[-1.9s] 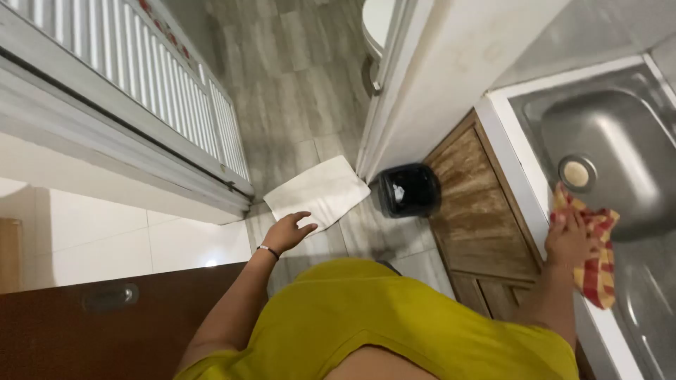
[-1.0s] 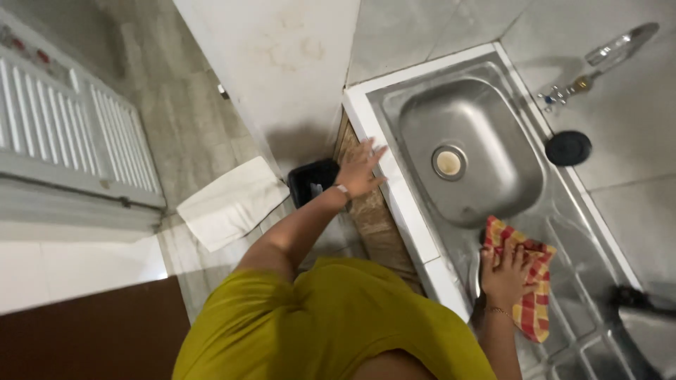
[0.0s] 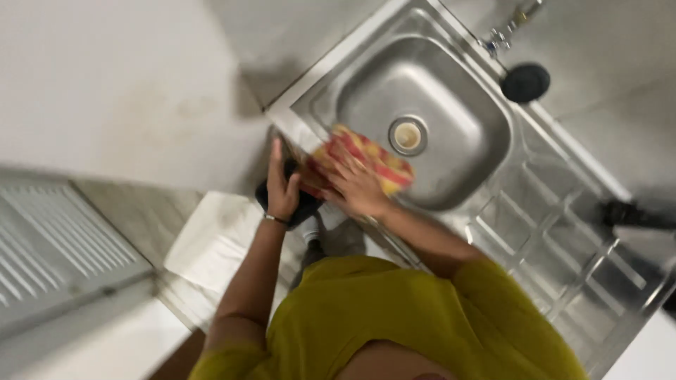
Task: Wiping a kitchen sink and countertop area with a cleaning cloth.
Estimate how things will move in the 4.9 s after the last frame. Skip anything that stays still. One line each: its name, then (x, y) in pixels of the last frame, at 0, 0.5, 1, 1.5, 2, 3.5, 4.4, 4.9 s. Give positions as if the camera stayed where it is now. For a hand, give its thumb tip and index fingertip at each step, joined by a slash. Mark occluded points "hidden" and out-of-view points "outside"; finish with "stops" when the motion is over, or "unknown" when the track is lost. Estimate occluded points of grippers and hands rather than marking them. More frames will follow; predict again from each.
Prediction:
red and yellow checkered cloth: (357, 164) (363, 51) (420, 55) (457, 230) (486, 174) (569, 295) (528, 283) (539, 306)
left hand: (300, 177)/(278, 142) (327, 156)/(319, 118) (324, 145)/(318, 109) (311, 125)/(294, 92) (310, 130)/(292, 101) (317, 122)/(302, 97) (320, 125)/(308, 100) (316, 129)/(303, 107)
right hand: (320, 193)/(325, 174) (327, 54)/(346, 26) (401, 53)/(417, 38) (461, 216)/(465, 208) (463, 162)/(482, 152) (564, 260)/(582, 274) (513, 259)/(531, 257) (523, 275)/(534, 282)

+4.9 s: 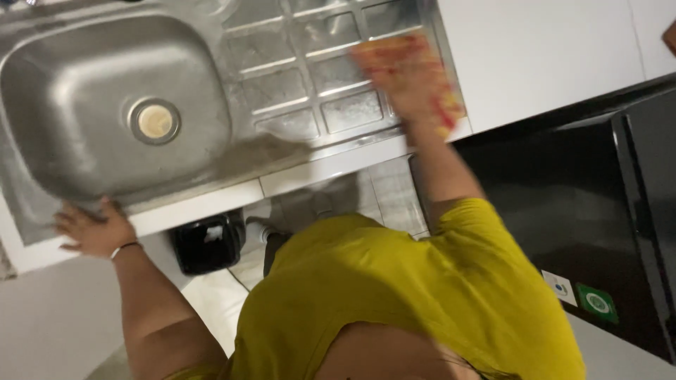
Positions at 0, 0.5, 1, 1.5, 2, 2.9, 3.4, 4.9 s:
red and yellow checkered cloth: (412, 79) (314, 129) (250, 134) (179, 144) (172, 158) (114, 28) (106, 142) (149, 190)
left hand: (105, 200)/(63, 203) (273, 178)/(257, 151) (288, 156)/(243, 139) (220, 185)/(177, 183) (225, 180)/(189, 172) (226, 179)/(191, 171) (186, 176)/(138, 172) (211, 194)/(164, 197)
right hand: (374, 76)/(391, 67) (293, 154)/(294, 130) (260, 165)/(231, 151) (188, 173)/(167, 176) (174, 183)/(159, 183) (81, 39)/(83, 21) (109, 157)/(103, 157) (155, 222)/(144, 215)

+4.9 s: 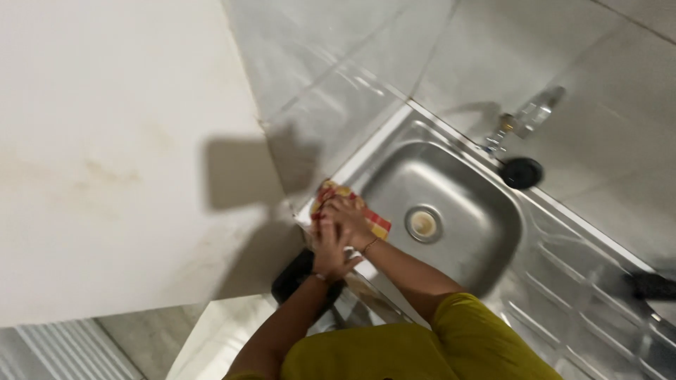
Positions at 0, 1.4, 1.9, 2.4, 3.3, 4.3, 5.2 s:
red and yellow checkered cloth: (346, 211) (527, 236) (429, 300) (320, 220) (338, 98) (340, 115) (494, 235)
left hand: (365, 257)/(350, 226) (362, 227)/(342, 204) (415, 269)/(408, 261) (339, 222)/(324, 200) (348, 110)/(354, 78) (334, 108)/(334, 105) (365, 262)/(361, 232)
right hand: (324, 226)/(323, 215) (498, 221)/(515, 209) (442, 279)/(439, 252) (457, 309)/(464, 292) (409, 262)/(433, 255) (419, 265)/(443, 260) (466, 226)/(483, 211)

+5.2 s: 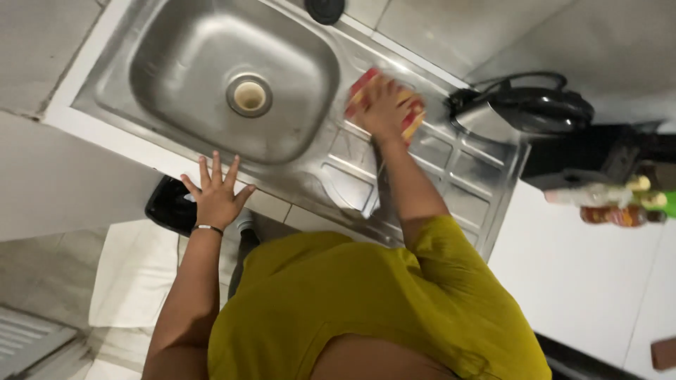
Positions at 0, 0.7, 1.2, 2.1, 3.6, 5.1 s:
red and yellow checkered cloth: (384, 106) (493, 181) (392, 94) (489, 171) outside (239, 150)
left hand: (253, 186)/(237, 156) (259, 171)/(243, 139) (260, 169)/(241, 137) (267, 160)/(245, 128) outside (255, 168)/(249, 136)
right hand: (352, 106)/(368, 81) (467, 158)/(487, 151) (360, 95)/(383, 67) (468, 146)/(497, 144) (306, 161)/(321, 142) (299, 166)/(315, 142)

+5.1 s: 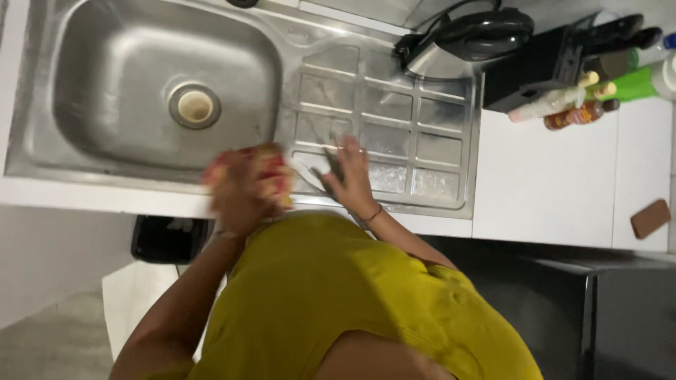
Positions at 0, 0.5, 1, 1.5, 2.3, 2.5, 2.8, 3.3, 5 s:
red and yellow checkered cloth: (251, 179) (316, 124) (306, 83) (329, 111) (335, 168) (406, 185) (335, 178) (468, 167) (314, 115)
left hand: (274, 192)/(256, 162) (197, 180)/(167, 160) (176, 193)/(154, 181) (177, 181)/(156, 168) (167, 173)/(155, 159) (169, 176)/(160, 161) (185, 185)/(174, 171) (189, 188)/(175, 175) (208, 186)/(195, 170)
right hand: (320, 175)/(328, 143) (300, 148)/(291, 130) (282, 92)/(281, 57) (292, 116)/(302, 86) (306, 166)/(318, 146) (385, 161)/(409, 154) (311, 175)/(328, 153) (438, 152)/(463, 136) (291, 125)/(288, 95)

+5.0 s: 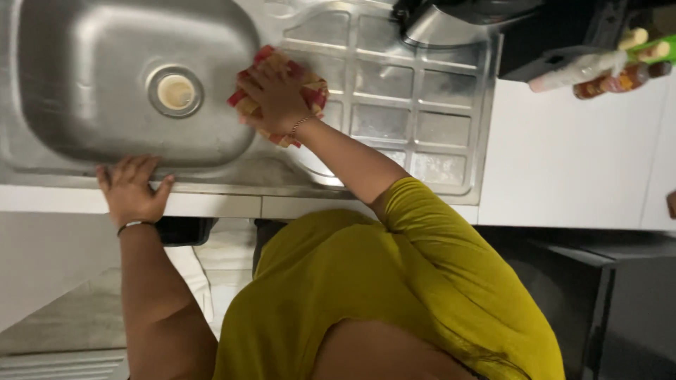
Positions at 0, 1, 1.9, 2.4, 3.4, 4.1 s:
red and yellow checkered cloth: (278, 96) (369, 130) (391, 200) (418, 151) (480, 119) (306, 113)
left hand: (173, 177)/(157, 160) (181, 173)/(163, 159) (195, 167)/(180, 154) (201, 165)/(187, 152) (190, 169)/(174, 156) (157, 170)/(140, 157)
right hand: (254, 108)/(248, 76) (335, 136)/(348, 95) (359, 193)/(384, 170) (390, 138)/(417, 117) (456, 99)/(486, 81) (270, 131)/(278, 87)

